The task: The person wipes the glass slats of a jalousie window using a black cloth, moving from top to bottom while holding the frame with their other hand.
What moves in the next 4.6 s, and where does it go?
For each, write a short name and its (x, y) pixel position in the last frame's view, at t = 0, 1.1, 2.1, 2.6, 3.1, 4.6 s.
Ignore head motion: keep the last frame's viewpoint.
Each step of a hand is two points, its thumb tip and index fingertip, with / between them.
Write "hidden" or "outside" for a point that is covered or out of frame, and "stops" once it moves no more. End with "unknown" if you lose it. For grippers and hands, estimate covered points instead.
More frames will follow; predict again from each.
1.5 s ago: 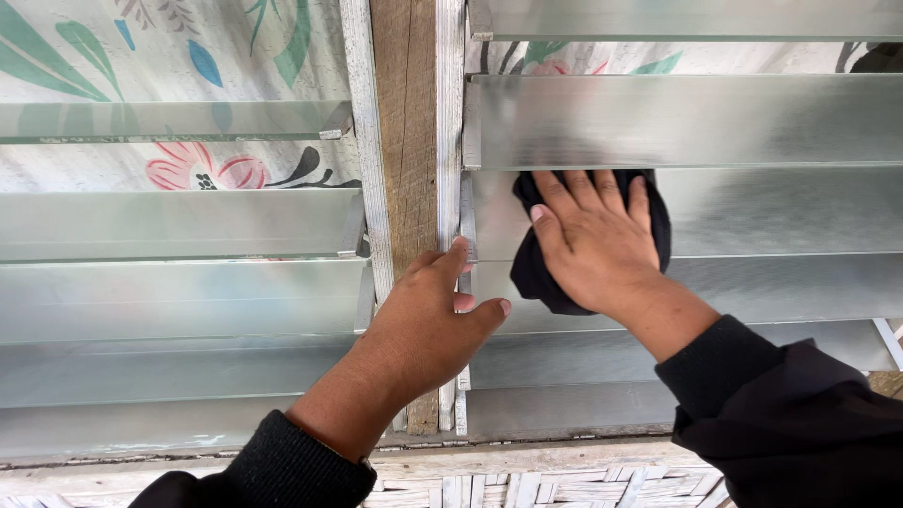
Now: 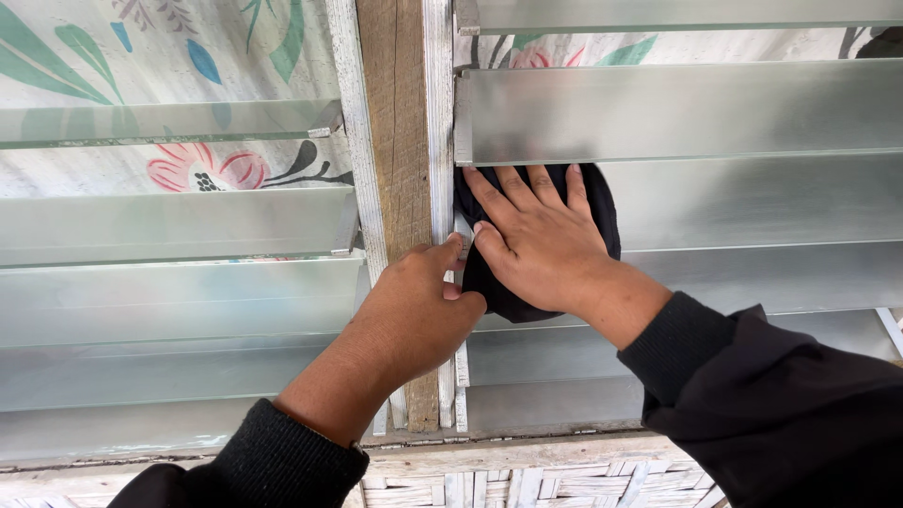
black cloth: (538, 240) (542, 246) (757, 248) (746, 245) outside (815, 239)
left hand: (468, 303)/(453, 241) (494, 309)/(458, 257) (552, 296)/(546, 269) (636, 285)/(634, 237) (598, 286)/(592, 178) (616, 285)/(591, 166)
right hand: (482, 228)/(475, 167) (484, 237)/(475, 176) (700, 204)/(714, 156) (685, 225)/(710, 166) (853, 164)/(892, 137) (786, 213)/(794, 165)

